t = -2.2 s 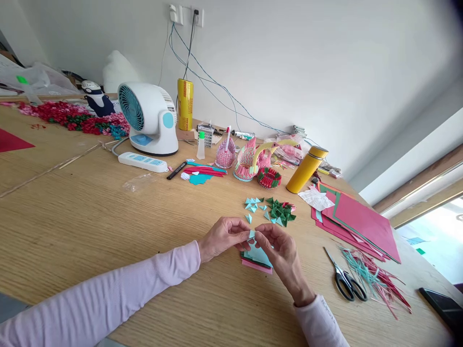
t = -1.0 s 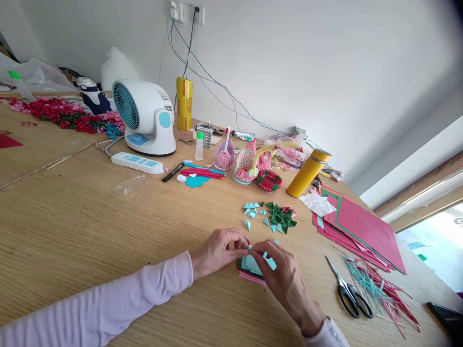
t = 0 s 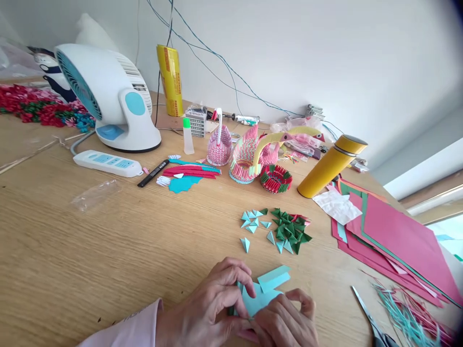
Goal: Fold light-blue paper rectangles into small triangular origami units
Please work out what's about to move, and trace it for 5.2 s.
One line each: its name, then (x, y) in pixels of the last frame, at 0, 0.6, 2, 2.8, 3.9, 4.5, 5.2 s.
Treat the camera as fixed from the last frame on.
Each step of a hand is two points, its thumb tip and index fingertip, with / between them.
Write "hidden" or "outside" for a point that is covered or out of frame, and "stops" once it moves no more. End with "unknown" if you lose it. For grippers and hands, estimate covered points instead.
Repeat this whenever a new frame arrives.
light-blue paper rectangle: hidden (259, 279) (255, 277) (251, 293) (247, 302) stops
left hand: (255, 329)/(246, 330) (249, 287)/(251, 275) (254, 295)/(250, 289) (257, 313)/(247, 311) (257, 323)/(247, 301) (260, 331)/(254, 310) (247, 310)/(252, 296)

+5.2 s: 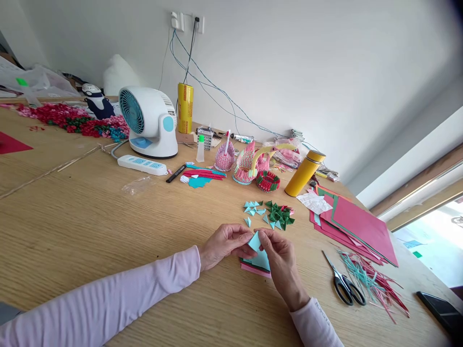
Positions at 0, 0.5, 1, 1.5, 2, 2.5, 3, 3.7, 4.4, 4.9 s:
light-blue paper rectangle: (255, 241) (251, 238) (250, 231) (250, 228) (249, 229) (254, 226) (255, 237) (255, 242) (254, 245) (257, 245)
right hand: (260, 233)/(254, 235) (259, 237)/(255, 244) (262, 246)/(252, 244) (257, 239)/(256, 241) (257, 235)/(257, 240) (255, 237)/(257, 245) (263, 238)/(261, 236) (263, 241)/(256, 238) (258, 239)/(255, 242) (260, 239)/(258, 243)

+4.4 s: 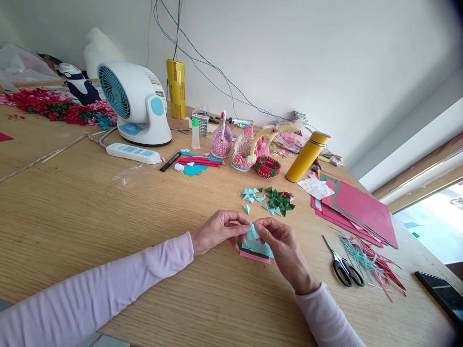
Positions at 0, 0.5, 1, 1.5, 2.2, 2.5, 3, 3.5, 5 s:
light-blue paper rectangle: (252, 232) (254, 233) (254, 222) (254, 223) (251, 221) (252, 224) (250, 216) (251, 223) (250, 230)
left hand: (252, 228)/(251, 230) (254, 229)/(254, 227) (252, 221)/(249, 219) (255, 229)/(256, 227) (255, 228)/(249, 231) (255, 230)/(252, 229) (246, 217)/(247, 210) (248, 222)/(246, 220) (254, 228)/(253, 231)
right hand: (256, 226)/(253, 229) (258, 227)/(256, 230) (253, 227)/(255, 225) (257, 223)/(254, 228) (267, 215)/(262, 222) (254, 224)/(257, 226) (257, 224)/(258, 231) (257, 230)/(254, 218) (255, 228)/(252, 228)

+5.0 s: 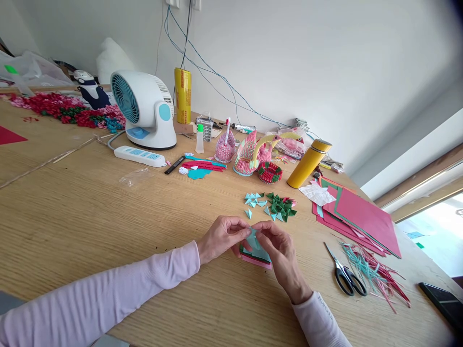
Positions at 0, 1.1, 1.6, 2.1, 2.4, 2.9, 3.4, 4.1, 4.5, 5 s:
left hand: (256, 233)/(255, 236) (256, 231)/(252, 233) (255, 229)/(251, 232) (252, 225)/(251, 230) (252, 224)/(252, 229) (255, 228)/(251, 234) (253, 225)/(248, 229) (255, 232)/(251, 231) (254, 231)/(252, 234) (255, 232)/(252, 236)
right hand: (257, 232)/(254, 232) (255, 229)/(254, 234) (256, 236)/(247, 234) (256, 236)/(247, 230) (258, 229)/(256, 222) (253, 231)/(256, 222) (254, 231)/(258, 220) (254, 233)/(255, 233) (252, 236)/(254, 231) (254, 231)/(256, 225)

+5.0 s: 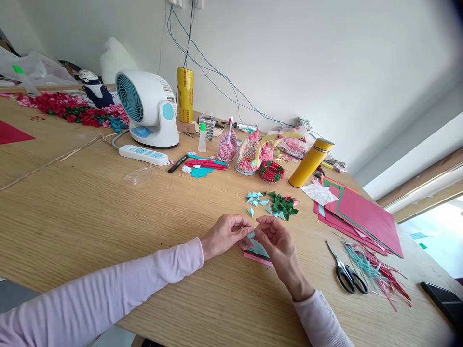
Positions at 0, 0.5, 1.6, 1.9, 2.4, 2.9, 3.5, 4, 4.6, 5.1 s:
light-blue paper rectangle: (252, 233) (251, 224) (253, 222) (253, 224) (254, 223) (247, 224) (249, 219) (253, 225) (254, 229) (254, 231)
left hand: (258, 229)/(254, 234) (257, 227)/(251, 227) (255, 226)/(250, 223) (255, 228)/(250, 224) (257, 231)/(250, 223) (254, 229)/(253, 227) (255, 224)/(252, 219) (257, 225)/(254, 223) (257, 227)/(253, 231) (258, 229)/(254, 233)
right hand: (256, 229)/(259, 222) (259, 230)/(259, 224) (256, 234)/(249, 232) (256, 232)/(253, 234) (255, 230)/(260, 222) (255, 228)/(255, 217) (253, 222)/(253, 223) (258, 224)/(257, 223) (258, 227)/(262, 220) (260, 225)/(262, 222)

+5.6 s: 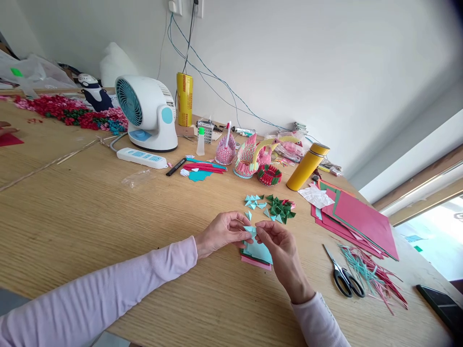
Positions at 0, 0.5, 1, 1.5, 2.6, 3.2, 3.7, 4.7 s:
left hand: (255, 234)/(250, 227) (256, 233)/(251, 231) (255, 234)/(253, 235) (255, 232)/(255, 235) (256, 230)/(254, 236) (255, 232)/(252, 233) stops
right hand: (257, 229)/(256, 228) (253, 232)/(251, 233) (254, 231)/(252, 232) (255, 232)/(253, 232) (253, 231)/(252, 234) (255, 231)/(252, 234) (256, 235)/(248, 236) (254, 233)/(260, 223)

